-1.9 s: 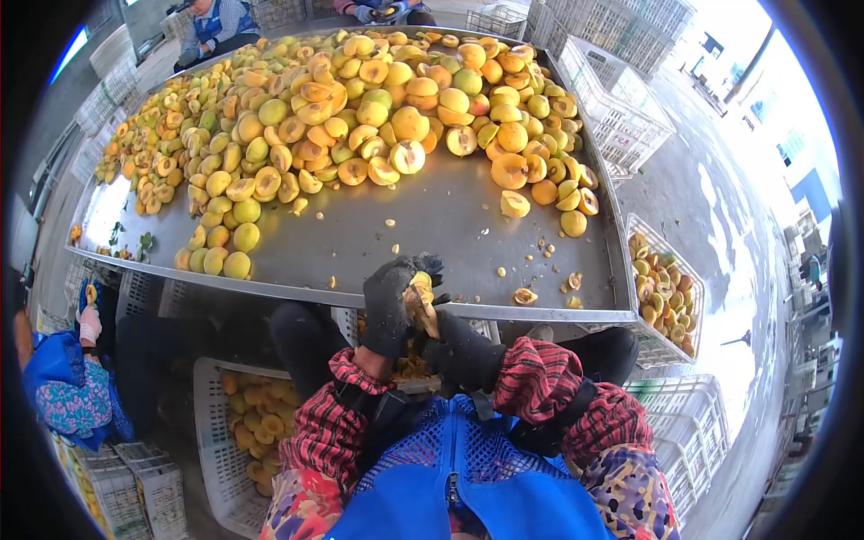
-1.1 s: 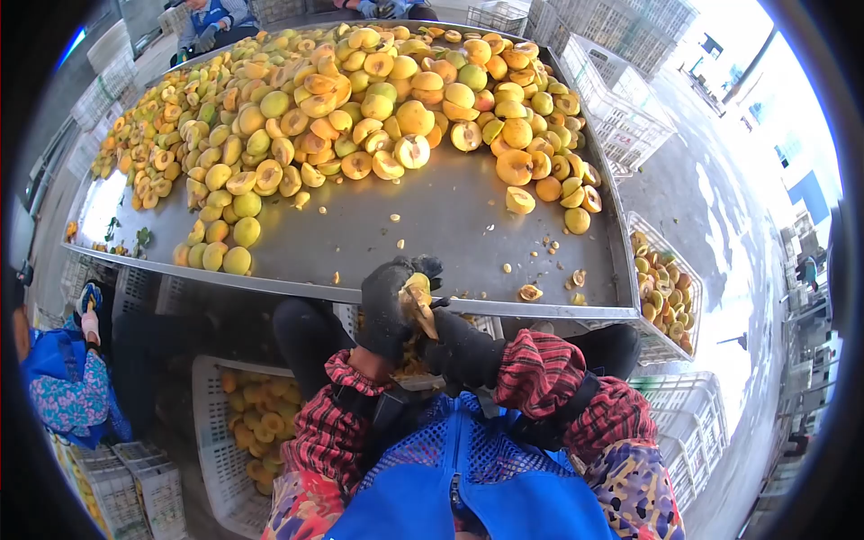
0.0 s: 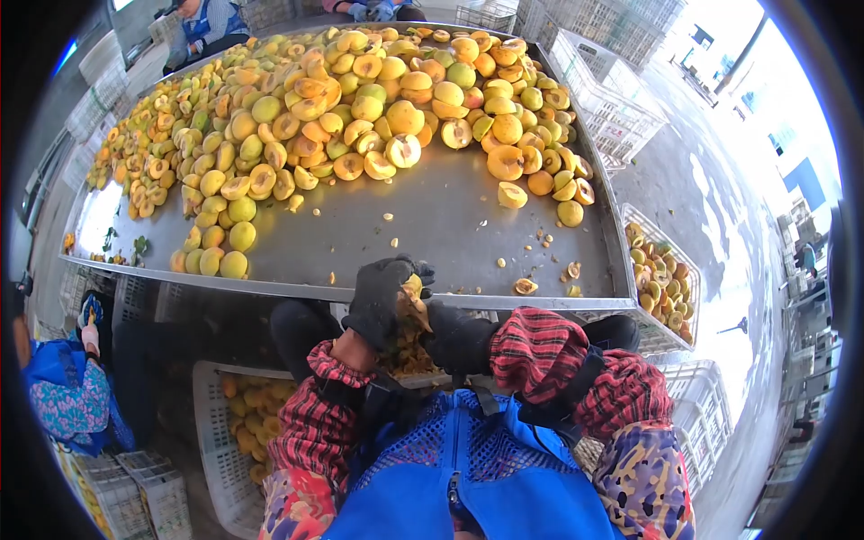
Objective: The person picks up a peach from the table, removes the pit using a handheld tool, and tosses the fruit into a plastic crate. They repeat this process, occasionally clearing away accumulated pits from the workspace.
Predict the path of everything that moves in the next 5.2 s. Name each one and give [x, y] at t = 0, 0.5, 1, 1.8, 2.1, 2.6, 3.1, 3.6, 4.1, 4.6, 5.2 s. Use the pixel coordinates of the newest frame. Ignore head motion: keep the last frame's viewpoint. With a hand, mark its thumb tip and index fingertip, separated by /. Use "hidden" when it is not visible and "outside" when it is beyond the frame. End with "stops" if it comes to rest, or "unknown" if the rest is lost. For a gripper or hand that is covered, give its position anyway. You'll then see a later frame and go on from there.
wooden-handled pitting tool: [417, 309] [416, 309] [415, 303] [419, 298] [418, 305] [419, 298] [423, 297] [422, 303] [438, 318] [453, 322] [472, 325]
pale yellow peach half: [412, 286] [409, 286] [411, 283] [408, 271] [404, 276] [410, 271] [407, 272] [409, 281] [412, 304] [423, 303] [433, 305]
left hand: [418, 282]/[418, 283] [415, 276]/[418, 283] [421, 279]/[417, 277] [410, 262]/[407, 250] [401, 269]/[401, 258] [402, 260]/[410, 249] [400, 252]/[417, 248] [397, 260]/[415, 251] [418, 291]/[424, 274] [436, 287]/[439, 283] [442, 294]/[450, 276]
right hand: [425, 338]/[420, 322] [419, 341]/[408, 324] [420, 343]/[406, 324] [408, 315]/[396, 274] [421, 341]/[408, 311] [412, 330]/[397, 276] [423, 330]/[411, 314] [413, 329]/[405, 324] [426, 342]/[417, 337] [443, 347]/[430, 343] [473, 354]/[450, 344]

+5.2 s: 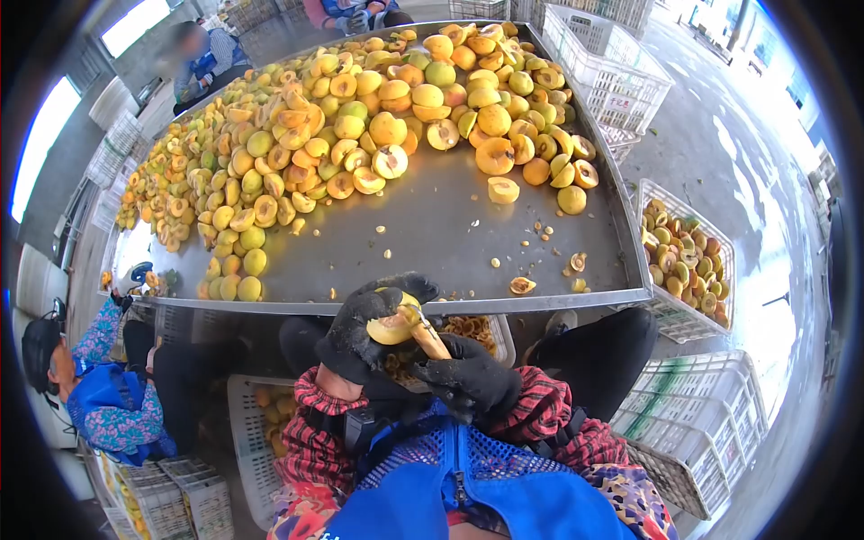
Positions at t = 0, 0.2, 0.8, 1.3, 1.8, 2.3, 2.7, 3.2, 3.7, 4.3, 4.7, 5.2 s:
wooden-handled pitting tool: [428, 339] [437, 343] [460, 335] [461, 329] [454, 335] [575, 322] [495, 286] [463, 273] [462, 295] [434, 318] [427, 313] [419, 305]
pale yellow peach half: [393, 320] [400, 323] [421, 317] [429, 297] [427, 302] [323, 294] [385, 284] [433, 298] [405, 302] [413, 305] [409, 298] [404, 290]
left hand: [400, 309]/[411, 289] [410, 326]/[418, 306] [431, 320]/[438, 298] [441, 284]/[452, 266] [440, 291]/[451, 287] [324, 283]/[348, 270] [375, 268]/[404, 257] [433, 303]/[439, 265] [376, 272]/[418, 271] [389, 284]/[422, 275] [389, 287]/[414, 273] [398, 278]/[409, 266]
right hand: [424, 368]/[410, 357] [433, 364]/[418, 356] [455, 363]/[442, 352] [460, 356]/[445, 349] [456, 370]/[453, 353] [568, 362]/[552, 357] [486, 310]/[481, 315] [451, 297]/[443, 287] [456, 322]/[448, 307] [435, 341]/[436, 321] [433, 335]/[423, 314] [434, 326]/[404, 286]

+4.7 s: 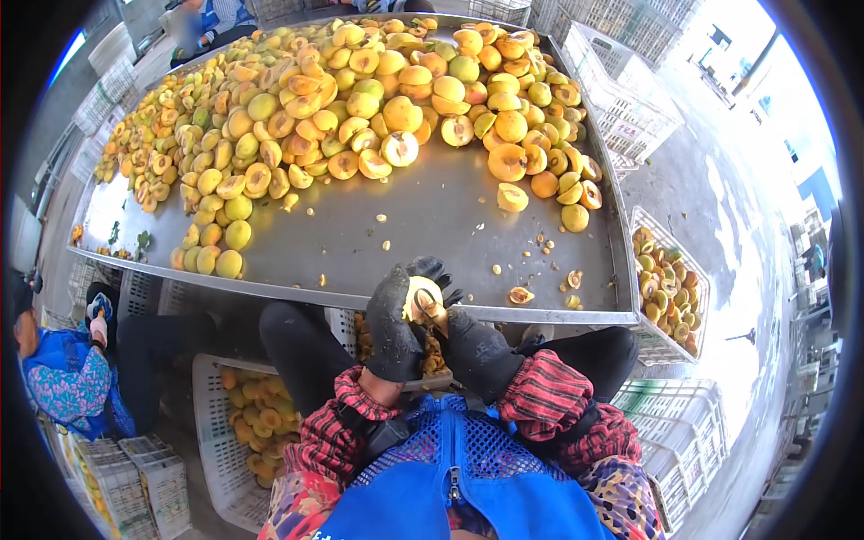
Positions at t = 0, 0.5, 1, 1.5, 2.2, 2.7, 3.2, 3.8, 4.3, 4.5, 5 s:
wooden-handled pitting tool: [436, 316] [427, 306] [414, 283] [408, 276] [395, 277] [399, 280] [398, 284] [391, 282] [397, 282] [401, 286] [393, 277]
pale yellow peach half: [421, 298] [415, 289] [397, 270] [392, 254] [385, 254] [391, 255] [395, 260] [389, 257] [395, 257] [399, 260] [392, 255]
left hand: [404, 285]/[428, 272] [412, 276]/[422, 264] [375, 254]/[397, 234] [391, 241]/[400, 231] [372, 239]/[382, 230] [375, 240]/[389, 234] [385, 241]/[395, 237] [391, 264]/[390, 239] [391, 243]/[402, 236] [394, 245]/[404, 241] [382, 233]/[392, 229]
right hand: [440, 339]/[432, 316] [439, 329]/[415, 284] [409, 304]/[400, 279] [407, 297]/[396, 266] [390, 308]/[392, 283] [395, 312]/[390, 299] [393, 312]/[393, 302] [386, 314]/[375, 294] [387, 313]/[380, 296] [392, 314]/[384, 298] [379, 301]/[372, 286]

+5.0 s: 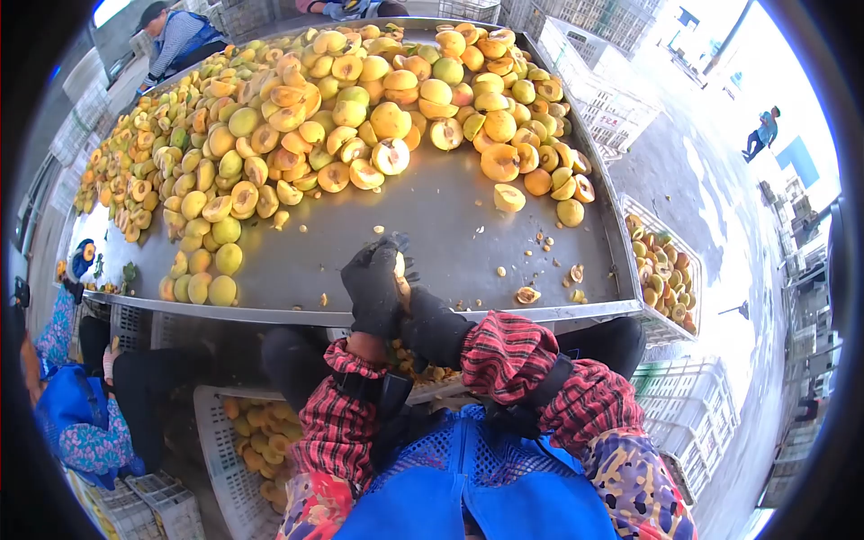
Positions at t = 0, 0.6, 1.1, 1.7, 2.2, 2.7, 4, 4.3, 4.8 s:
wooden-handled pitting tool: [404, 290] [386, 278] [456, 273] [490, 292] [528, 282] [502, 300] [564, 312] [547, 315] [535, 315]
pale yellow peach half: [398, 267] [374, 265] [421, 277] [465, 294] [495, 303] [284, 390] hidden hidden hidden
orange-yellow peach half: [509, 198] [509, 198] [509, 198] [509, 198] [509, 198] [509, 198] [497, 235] [498, 267] [491, 291]
peach pit with flesh: hidden hidden hidden hidden [392, 284] [380, 222] stops
left hand: [386, 245]/[396, 241] [353, 248]/[373, 231] [416, 269]/[419, 243] [459, 305]/[456, 288] [437, 296]/[428, 260] [278, 390]/[277, 371] [491, 215]/[513, 213] [483, 240]/[513, 231] [467, 262]/[501, 253]
right hand: [393, 317]/[382, 301] [377, 295]/[371, 276] [434, 303]/[434, 279] [467, 327]/[465, 291] [515, 318]/[492, 295] [495, 330]/[480, 307] [565, 337]/[546, 323] [548, 340]/[535, 330] [531, 347]/[525, 336]

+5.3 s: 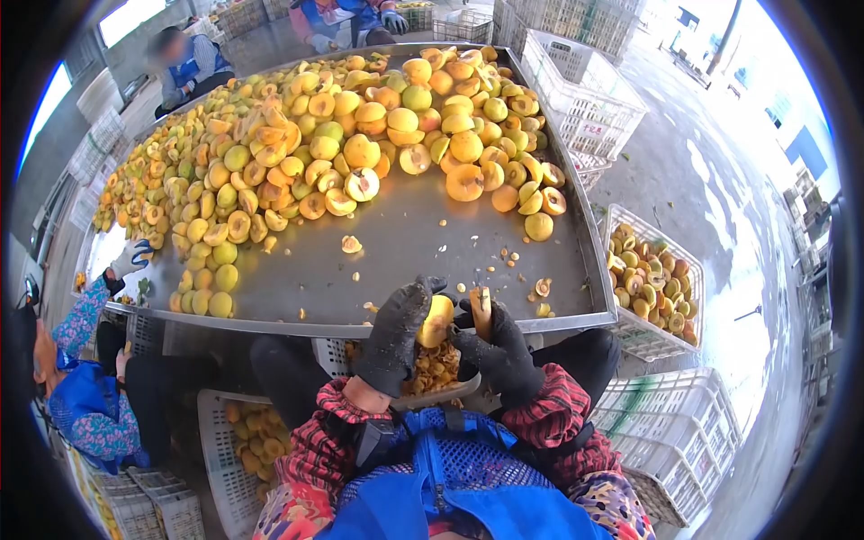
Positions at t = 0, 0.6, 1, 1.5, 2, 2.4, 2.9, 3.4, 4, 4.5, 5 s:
wooden-handled pitting tool: [481, 308] [469, 301] [467, 308] [433, 301] [394, 272] [398, 268] [415, 267] [430, 270] [383, 313] [381, 319] [383, 326]
orange-yellow peach half: [435, 320] [446, 335] [445, 335] [410, 336] [384, 322] [391, 307] [402, 300] [341, 257] [350, 299] [348, 309] [352, 315]
left hand: [424, 295]/[439, 289] [459, 352]/[456, 297] [457, 360]/[455, 309] [434, 354]/[426, 303] [409, 331]/[394, 278] [412, 320]/[401, 273] [415, 311]/[411, 268] [311, 241]/[362, 234] [336, 279]/[370, 271] [333, 289]/[367, 279] [379, 310]/[382, 295]
right hand: [460, 332]/[459, 310] [450, 323]/[440, 311] [444, 332]/[440, 319] [426, 330]/[411, 309] [396, 311]/[384, 290] [397, 302]/[386, 283] [407, 300]/[400, 285] [423, 291]/[416, 283] [390, 338]/[385, 322] [395, 346]/[374, 315] [397, 359]/[369, 320]

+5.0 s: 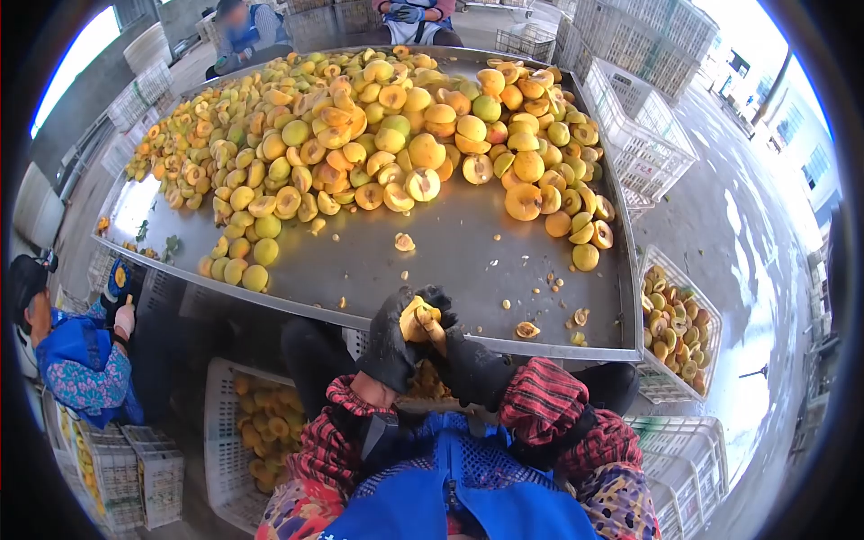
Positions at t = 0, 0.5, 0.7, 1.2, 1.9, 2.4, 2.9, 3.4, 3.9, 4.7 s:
wooden-handled pitting tool: [433, 331] [440, 337] [438, 336] [433, 345] [428, 361] [431, 360] [423, 366] [439, 367] [436, 383] [510, 351]
orange-yellow peach half: [417, 319] [429, 318] [427, 316] [424, 322] [425, 334] [425, 333] [423, 337] [381, 310] hidden hidden
yellow peach half with pit: [398, 198] [398, 198] [398, 198] [398, 198] [398, 198] [398, 198] [398, 198] [398, 198] [398, 198] [418, 211]
left hand: [437, 316]/[442, 302] [422, 295]/[431, 288] [424, 294]/[431, 289] [420, 303]/[432, 295] [422, 314]/[431, 308] [425, 314]/[438, 308] [420, 312]/[440, 314] [358, 285]/[387, 275] [233, 364]/[227, 359] [416, 204]/[415, 197]
right hand: [441, 365]/[420, 323] [438, 367]/[437, 353] [438, 360]/[437, 340] [427, 373]/[426, 370] [419, 392]/[419, 376] [421, 387]/[424, 383] [417, 389]/[421, 393] [432, 396]/[432, 389] [442, 403]/[446, 389] [504, 376]/[497, 351]

